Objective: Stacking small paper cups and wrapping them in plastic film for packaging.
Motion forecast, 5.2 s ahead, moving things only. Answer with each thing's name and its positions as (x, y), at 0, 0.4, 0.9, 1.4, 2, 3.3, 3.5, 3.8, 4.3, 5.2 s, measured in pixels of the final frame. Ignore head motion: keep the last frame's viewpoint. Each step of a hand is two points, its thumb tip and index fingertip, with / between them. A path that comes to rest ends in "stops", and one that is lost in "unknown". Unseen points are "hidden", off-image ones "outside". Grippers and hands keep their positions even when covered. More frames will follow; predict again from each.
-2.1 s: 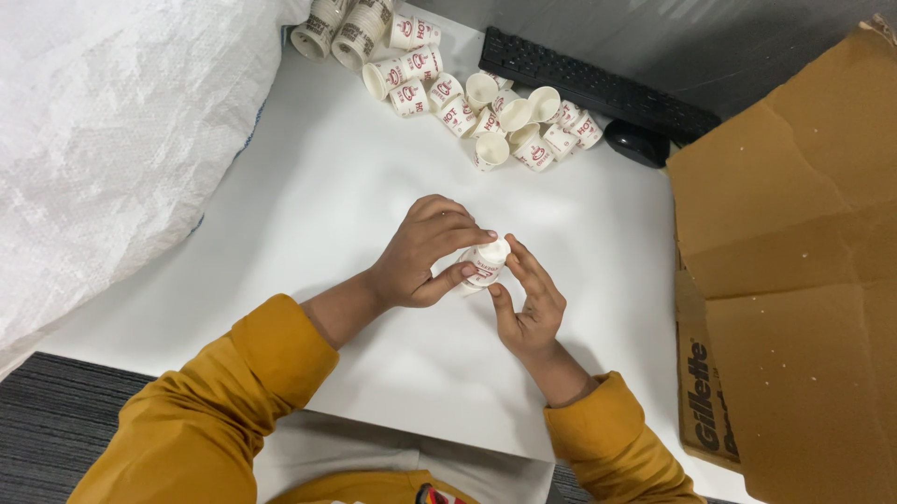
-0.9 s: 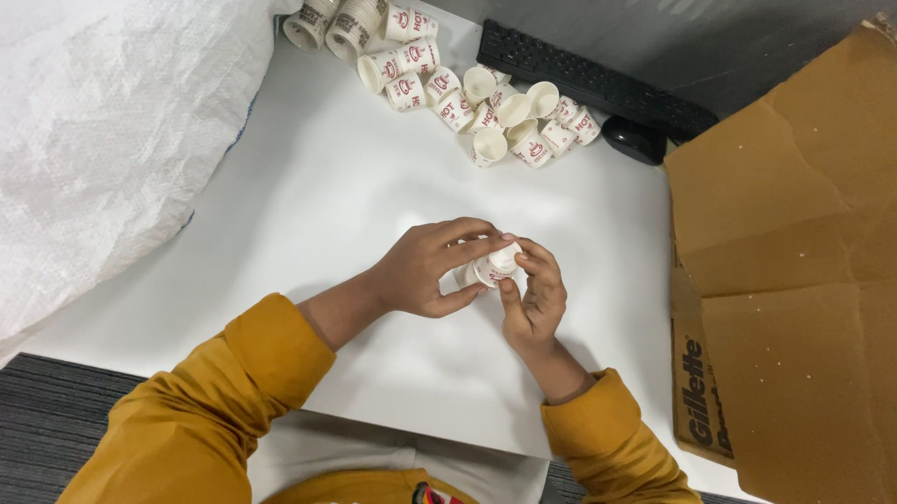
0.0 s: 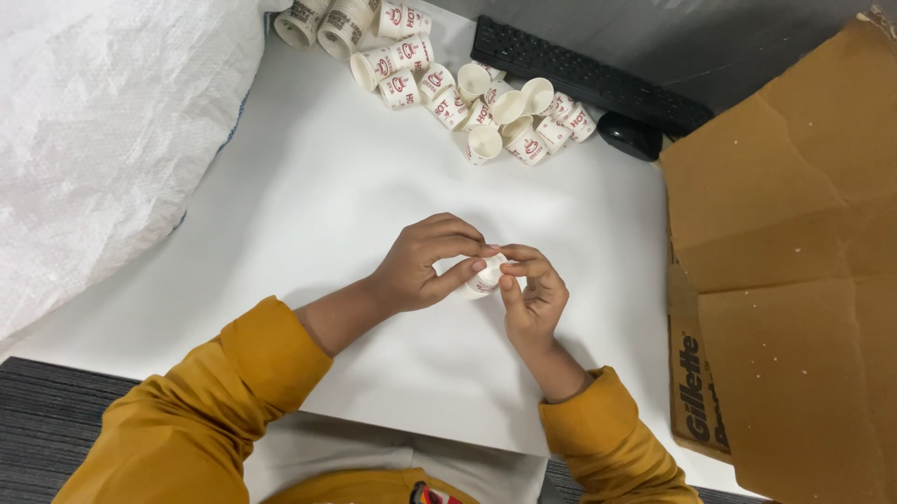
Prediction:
small white paper cup with red print: (482, 144) (482, 144) (482, 144) (482, 144) (485, 145) (503, 194) (506, 200) (511, 223) (511, 263) (499, 278)
left hand: (484, 263)/(493, 252) (486, 269)/(499, 248) (461, 190)/(457, 175) (469, 174)/(471, 166) (473, 192)/(489, 164) (492, 213)/(494, 180) (490, 212)/(488, 190) (491, 227)/(492, 198) (491, 265)/(500, 233) (485, 276)/(490, 265)
right hand: (504, 274)/(505, 270) (504, 279)/(511, 248) (519, 228)/(526, 213) (511, 231)/(520, 212) (498, 235)/(509, 214) (513, 232)/(526, 199) (517, 244)/(518, 209) (517, 274)/(521, 233) (515, 275)/(527, 259) (513, 282)/(515, 276)

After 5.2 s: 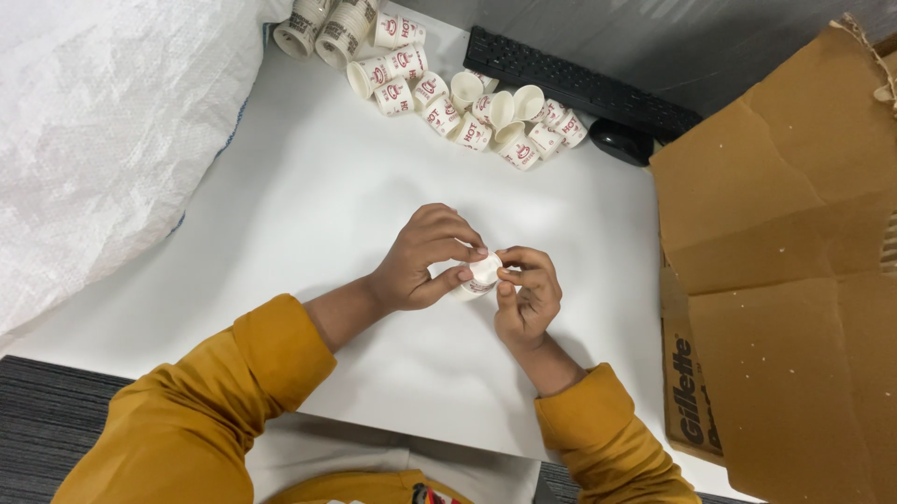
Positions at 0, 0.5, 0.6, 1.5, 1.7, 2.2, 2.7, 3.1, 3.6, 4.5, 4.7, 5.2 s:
small white paper cup with red print: (474, 133) (474, 133) (474, 133) (474, 133) (479, 133) (473, 152) (477, 159) (456, 171) (461, 200) (465, 222) (468, 222) (479, 240)
left hand: (473, 273)/(477, 261) (477, 271)/(481, 249) (472, 260)/(481, 222) (472, 200)/(478, 155) (468, 198)/(470, 157) (455, 174)/(462, 162) (456, 174)/(462, 162) (442, 190)/(442, 158) (454, 219)/(458, 181) (444, 221)/(470, 196) (451, 223)/(478, 196) (462, 239)/(489, 214)
right hand: (501, 279)/(504, 273) (487, 277)/(506, 264) (514, 286)/(518, 253) (480, 283)/(487, 267) (473, 285)/(487, 268) (478, 291)/(485, 277) (463, 292)/(480, 256) (509, 275)/(521, 218) (494, 296)/(487, 222) (473, 301)/(479, 233) (476, 302)/(481, 234) (493, 272)/(500, 248)

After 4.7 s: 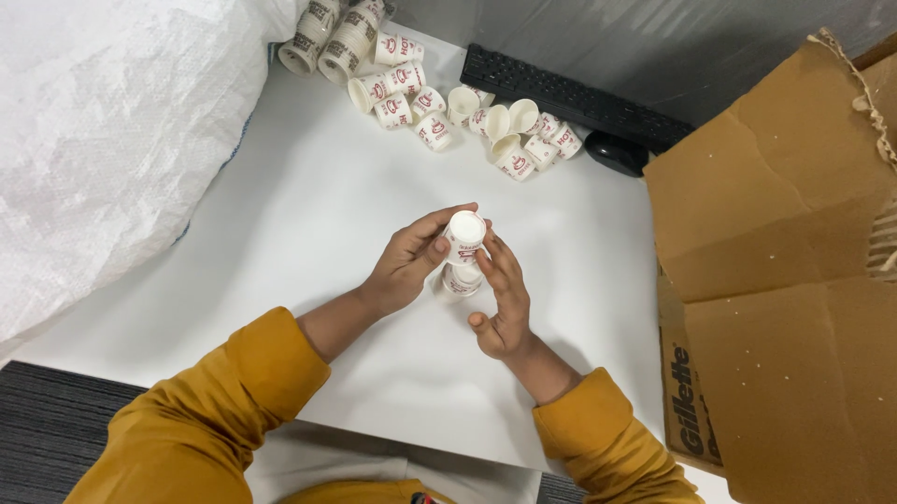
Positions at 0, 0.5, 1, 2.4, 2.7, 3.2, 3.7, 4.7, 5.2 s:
small white paper cup with red print: (464, 237) (476, 254) (469, 269) stops
small white paper cup with red print: (435, 133) (435, 133) (435, 133) (435, 133) (435, 133) (435, 133) (450, 132) (479, 204) (502, 225)
left hand: (448, 237)/(474, 210) (459, 253)/(485, 228) (452, 258)/(485, 248) (463, 265)/(481, 260) (440, 231)/(467, 215) (440, 196)/(440, 148) (447, 209)/(452, 157) (473, 224)/(479, 189) (489, 224)/(497, 208)
right hand: (473, 315)/(478, 248) (490, 285)/(497, 261) (484, 290)/(492, 269) (449, 306)/(473, 270) (464, 319)/(490, 262) (527, 245)/(512, 214) (530, 245)/(513, 216) (494, 251)/(503, 216) (504, 238)/(521, 203)

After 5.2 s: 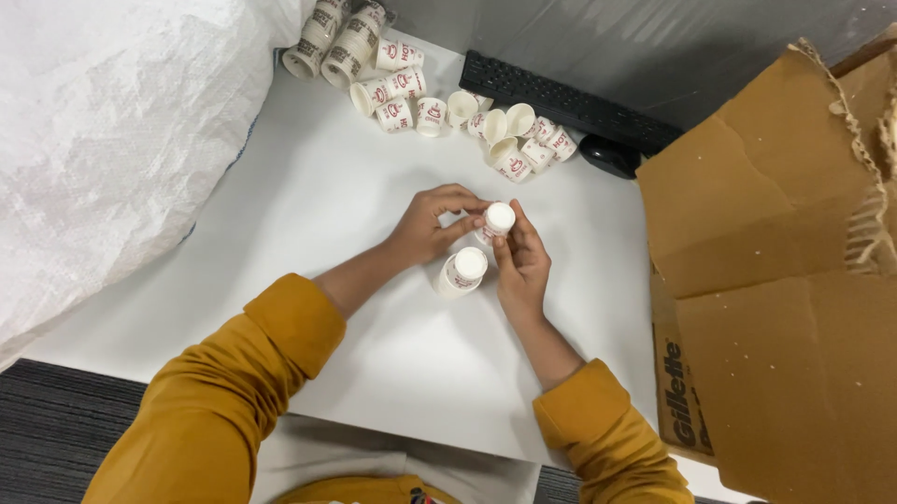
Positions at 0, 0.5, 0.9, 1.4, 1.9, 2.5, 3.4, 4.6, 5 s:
small white paper cup with red print: (495, 223) (490, 246) (475, 261) (474, 265) (471, 280) (483, 270) (469, 264) stops
small white paper cup with red print: (395, 116) (395, 116) (395, 116) (395, 116) (395, 116) (395, 116) (406, 110) (477, 208) (477, 204)
left hand: (482, 223)/(490, 208) (476, 244)/(494, 227) (471, 259)/(464, 257) (472, 263)/(457, 262) (473, 270)/(462, 263) (465, 274)/(461, 253) (434, 145)/(433, 97) (462, 223)/(476, 194) (460, 223)/(484, 200)
right hand: (498, 237)/(514, 203) (492, 271)/(508, 244) (486, 284)/(491, 252) (485, 283)/(483, 255) (475, 280)/(474, 270) (492, 263)/(479, 244) (527, 245)/(461, 232) (518, 239)/(483, 208) (475, 247)/(486, 210)

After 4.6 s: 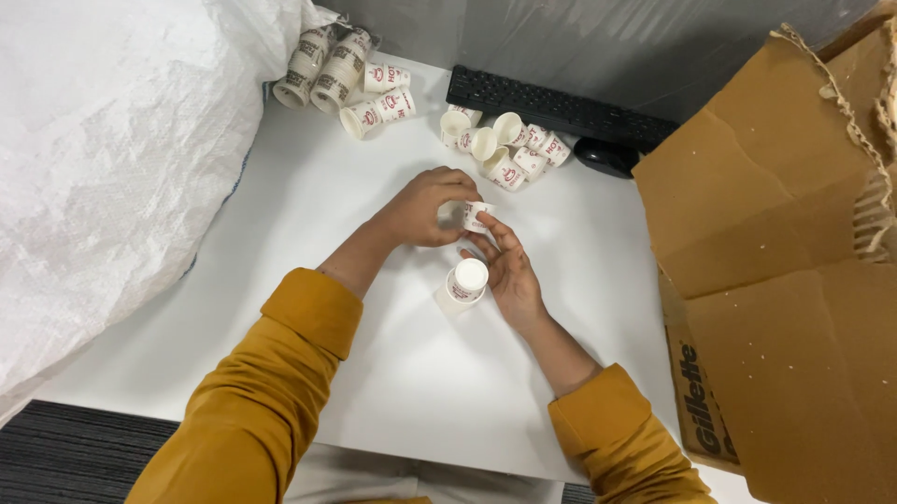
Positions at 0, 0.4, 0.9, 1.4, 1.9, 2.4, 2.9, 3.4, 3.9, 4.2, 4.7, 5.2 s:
small white paper cup with red print: (476, 217) (477, 212) (507, 227) (514, 225) (509, 224) (523, 228) (490, 277) (499, 258) (497, 266) (484, 264) (477, 272) (475, 278)
small white paper cup with red print: (455, 129) (455, 129) (455, 129) (455, 129) (426, 173) (421, 174) stops
left hand: (463, 233)/(475, 203) (462, 233)/(483, 208) (454, 200)/(469, 177) (443, 202)/(471, 172) (450, 175)/(446, 151) (512, 234)/(527, 192) (497, 266)/(484, 253) (465, 255)/(483, 198) (458, 290)/(516, 206) (478, 296)/(487, 250) (472, 274)/(471, 250) (473, 277)/(470, 257)
right hand: (521, 246)/(484, 216) (479, 256)/(486, 218) (502, 240)/(498, 238) (513, 235)/(529, 219) (514, 236)/(529, 211) (528, 241)/(540, 204) (504, 297)/(496, 267) (511, 278)/(511, 249) (514, 286)/(510, 258) (501, 284)/(488, 258) stops

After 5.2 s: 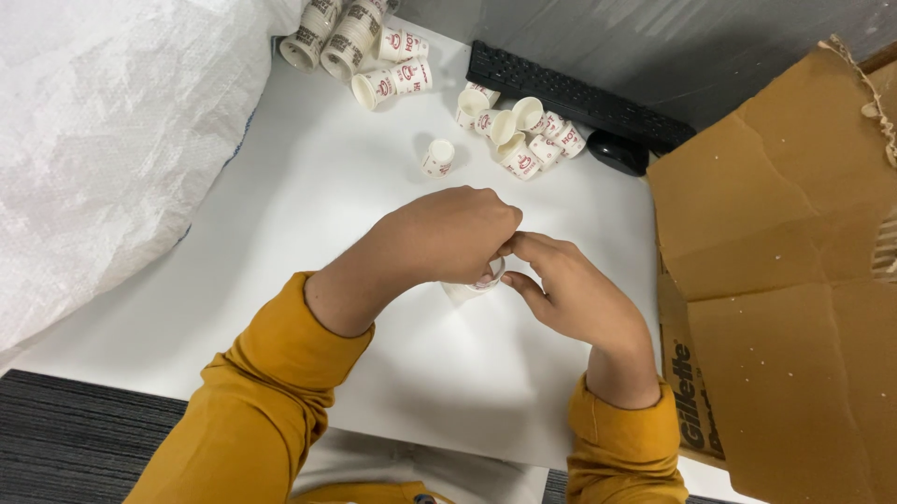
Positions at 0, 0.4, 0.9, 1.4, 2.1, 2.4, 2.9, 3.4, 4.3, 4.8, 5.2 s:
small white paper cup with red print: (439, 157) (439, 157) (452, 162) (460, 166) (525, 233) (518, 251) (504, 261) (499, 264) (491, 276) (501, 279) (509, 281)
left hand: (482, 269)/(481, 249) (487, 277)/(484, 241) (438, 181)/(462, 132) (442, 164)/(460, 152) (504, 256)/(557, 171) (497, 267)/(552, 193) (498, 221)/(518, 209) (478, 252)/(487, 247) (484, 257)/(474, 252) (485, 283)/(483, 258) (496, 284)/(490, 263)
right hand: (506, 280)/(496, 257) (496, 276)/(491, 255) (500, 274)/(493, 246) (535, 235)/(526, 210) (520, 262)/(527, 230) (510, 277)/(521, 239) (497, 287)/(513, 249) (492, 289)/(511, 263) (495, 279)/(492, 266) (504, 276)/(502, 268) (524, 284)/(537, 241)

